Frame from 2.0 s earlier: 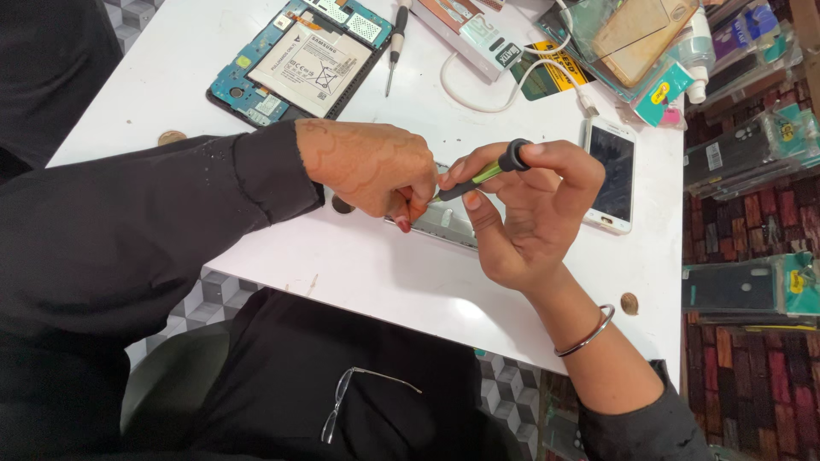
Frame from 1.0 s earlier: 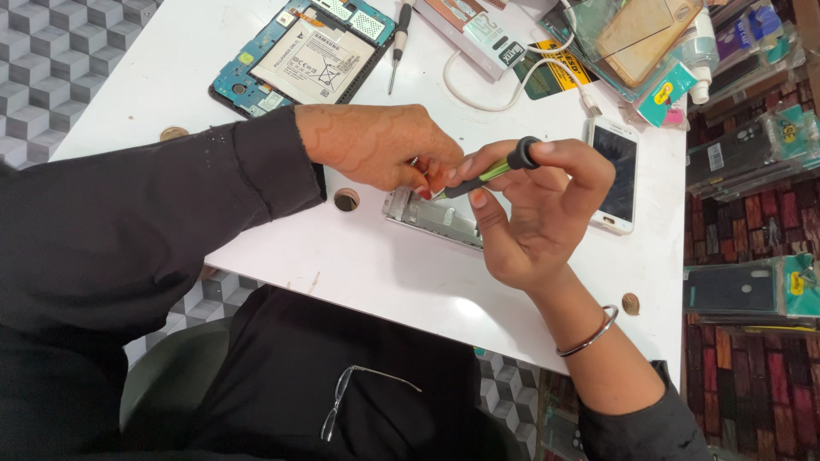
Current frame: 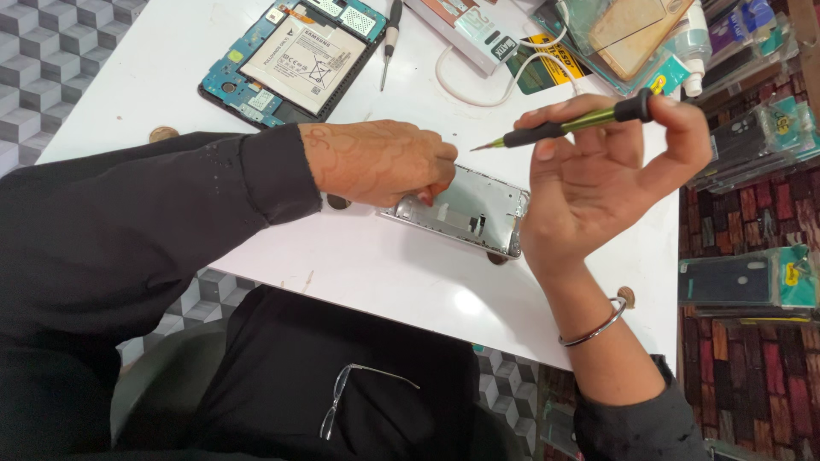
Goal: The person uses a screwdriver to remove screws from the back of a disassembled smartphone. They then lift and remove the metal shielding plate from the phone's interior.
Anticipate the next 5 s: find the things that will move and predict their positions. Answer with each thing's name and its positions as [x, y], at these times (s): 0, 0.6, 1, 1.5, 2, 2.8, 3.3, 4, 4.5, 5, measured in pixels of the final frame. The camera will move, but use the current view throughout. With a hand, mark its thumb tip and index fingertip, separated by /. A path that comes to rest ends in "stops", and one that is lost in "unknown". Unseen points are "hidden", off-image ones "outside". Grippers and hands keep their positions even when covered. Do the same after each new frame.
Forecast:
green and black screwdriver: [573, 124] [512, 118] [525, 113] [506, 121] [502, 122] [501, 124] [500, 125] [453, 172] stops
opened silver smartphone: [457, 207] [448, 201] [448, 201] [448, 201] [448, 201] [448, 201] [448, 201] [440, 203] stops
left hand: [418, 200]/[420, 192] [441, 115]/[446, 104] [450, 108]/[445, 90] [376, 70]/[379, 60] [363, 83]/[376, 83] [364, 107]/[370, 96] [392, 107]/[439, 98] [389, 232]/[416, 181] [391, 231]/[435, 178] [387, 229]/[453, 159]
right hand: [547, 132]/[640, 120] [495, 135]/[559, 94] [508, 131]/[573, 93] [490, 140]/[552, 102] [489, 141]/[546, 101] [489, 145]/[544, 104] [485, 145]/[545, 101] [450, 188]/[484, 136] [452, 189]/[484, 139] [452, 186]/[486, 145]

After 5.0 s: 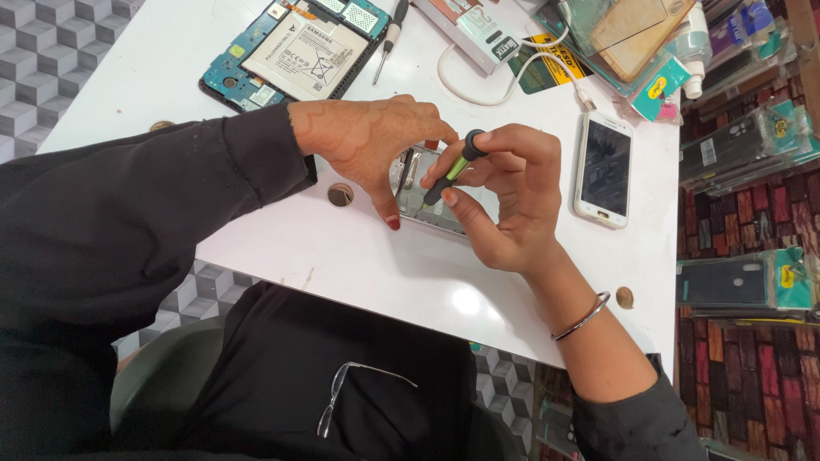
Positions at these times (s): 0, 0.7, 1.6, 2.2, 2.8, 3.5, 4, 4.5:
green and black screwdriver: [455, 169] [444, 173] [439, 175] [441, 173] [437, 175] [448, 166] stops
left hand: [386, 227]/[452, 158] [392, 227]/[434, 167] [391, 229]/[426, 173] [392, 228]/[424, 176] [389, 227]/[420, 178] [391, 225]/[430, 174] stops
right hand: [451, 184]/[484, 143] [436, 201]/[473, 151] [426, 198]/[460, 148] [432, 194]/[462, 146] [415, 210]/[455, 151] [431, 190]/[472, 137] [435, 192]/[473, 136] [429, 200]/[470, 140]

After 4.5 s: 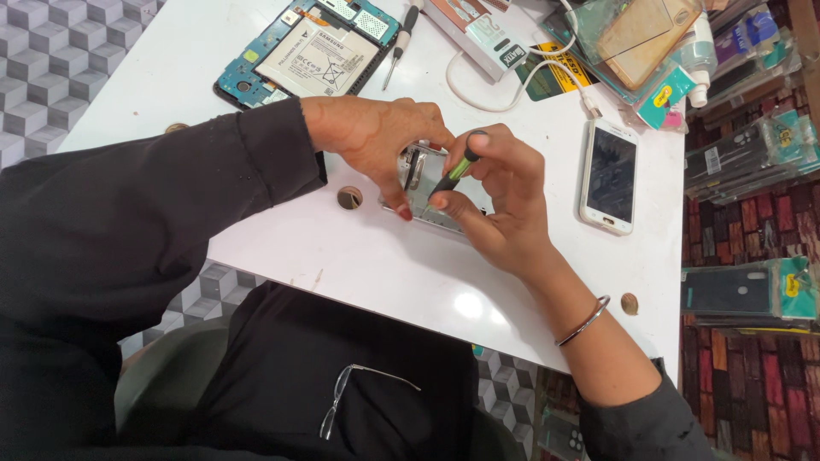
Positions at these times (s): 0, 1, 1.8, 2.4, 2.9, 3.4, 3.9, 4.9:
green and black screwdriver: [457, 170] [457, 172] [455, 181] [456, 177] [553, 134] [547, 132] [565, 116] [511, 122]
opened silver smartphone: [436, 195] [440, 195] [440, 201] [441, 208] [464, 200] [463, 199] [453, 194] [456, 195]
left hand: [400, 221]/[441, 174] [407, 214]/[443, 168] [408, 232]/[420, 205] [415, 231]/[416, 215] [422, 226]/[418, 216] [437, 214]/[433, 200] [442, 135]/[440, 128] [456, 192]/[470, 158]
right hand: [435, 201]/[477, 142] [442, 203]/[476, 146] [435, 203]/[472, 154] [444, 195]/[477, 150] [535, 143]/[605, 127] [528, 139]/[600, 116] [546, 136]/[607, 95] [499, 141]/[548, 100]

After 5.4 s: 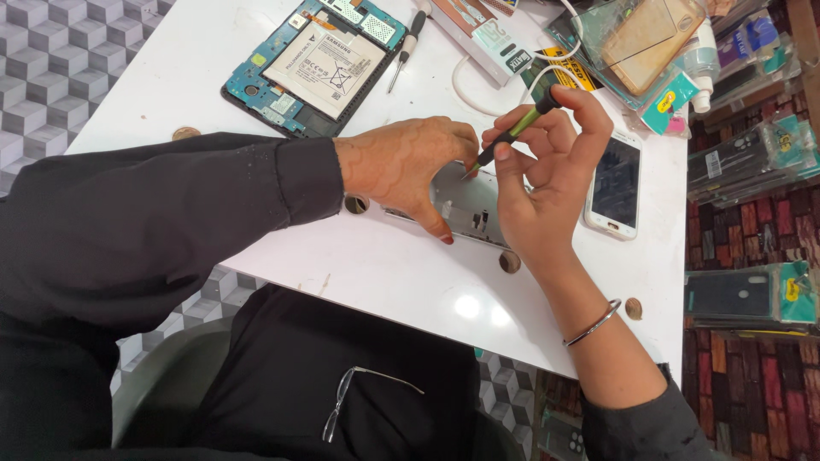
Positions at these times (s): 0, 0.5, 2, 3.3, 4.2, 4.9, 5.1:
green and black screwdriver: [516, 129] [507, 121] [511, 120] [471, 162] [467, 171] stops
opened silver smartphone: [461, 200] [454, 196] [454, 189] [439, 186] stops
left hand: [446, 241]/[462, 179] [435, 233]/[453, 169] [435, 228]/[454, 160] [408, 232]/[458, 165] [410, 232]/[453, 171] [412, 232]/[455, 168] [407, 231]/[422, 175]
right hand: [500, 146]/[555, 103] [473, 156]/[541, 92] [472, 157]/[554, 87] [451, 198]/[501, 111] [459, 191]/[490, 138] [457, 187]/[494, 134] [460, 186]/[487, 140]

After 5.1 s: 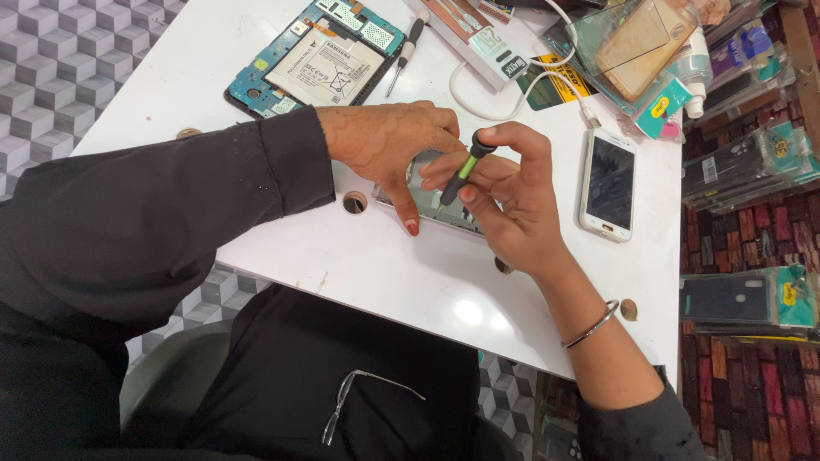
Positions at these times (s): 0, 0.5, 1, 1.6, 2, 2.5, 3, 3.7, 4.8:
left hand: [408, 233]/[423, 179] [409, 233]/[432, 186] [407, 235]/[452, 179] [411, 234]/[462, 169] [408, 236]/[455, 176] [416, 235]/[427, 207] [416, 235]/[423, 206] [419, 235]/[431, 196] [419, 236]/[431, 206]
right hand: [459, 189]/[485, 144] [459, 190]/[494, 143] [444, 201]/[489, 145] [454, 192]/[508, 135] [451, 207]/[494, 146] [464, 192]/[485, 147] [464, 189]/[488, 141] [453, 191]/[484, 132] [455, 193]/[486, 139]

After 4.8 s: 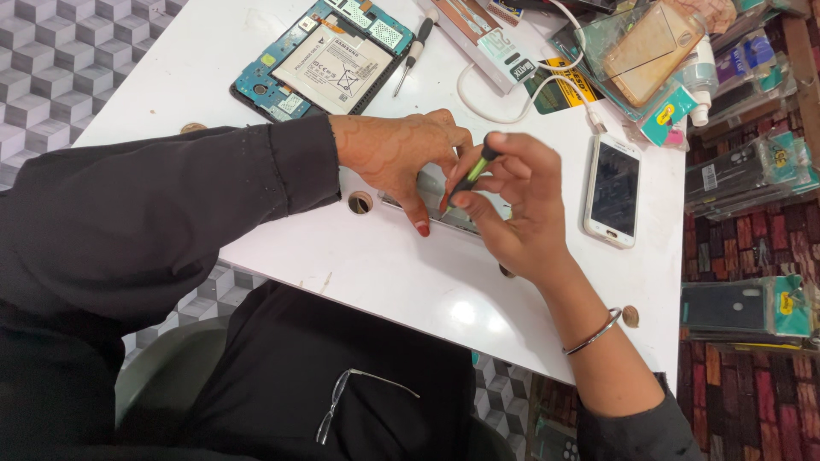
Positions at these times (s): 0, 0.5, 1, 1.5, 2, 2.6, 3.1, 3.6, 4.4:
green and black screwdriver: [475, 172] [485, 164] [487, 165] [477, 174] [467, 186] [466, 186] [470, 182] [475, 178] [475, 173]
opened silver smartphone: [439, 199] [444, 201] [445, 202] [446, 204] [447, 209] [451, 210] [453, 211] [451, 208] [461, 214]
left hand: [422, 236]/[435, 205] [421, 236]/[437, 204] [422, 237]/[435, 210] [424, 238]/[428, 210] [426, 235]/[434, 198] [430, 233]/[445, 194] [430, 229]/[453, 191] [431, 231]/[438, 211] [430, 231]/[434, 203]
right hand: [460, 193]/[494, 139] [479, 181]/[510, 137] [478, 184]/[513, 137] [469, 193]/[497, 142] [465, 199]/[489, 154] [469, 198]/[480, 157] [465, 199]/[488, 154] [451, 206]/[491, 153] [473, 194]/[492, 144]

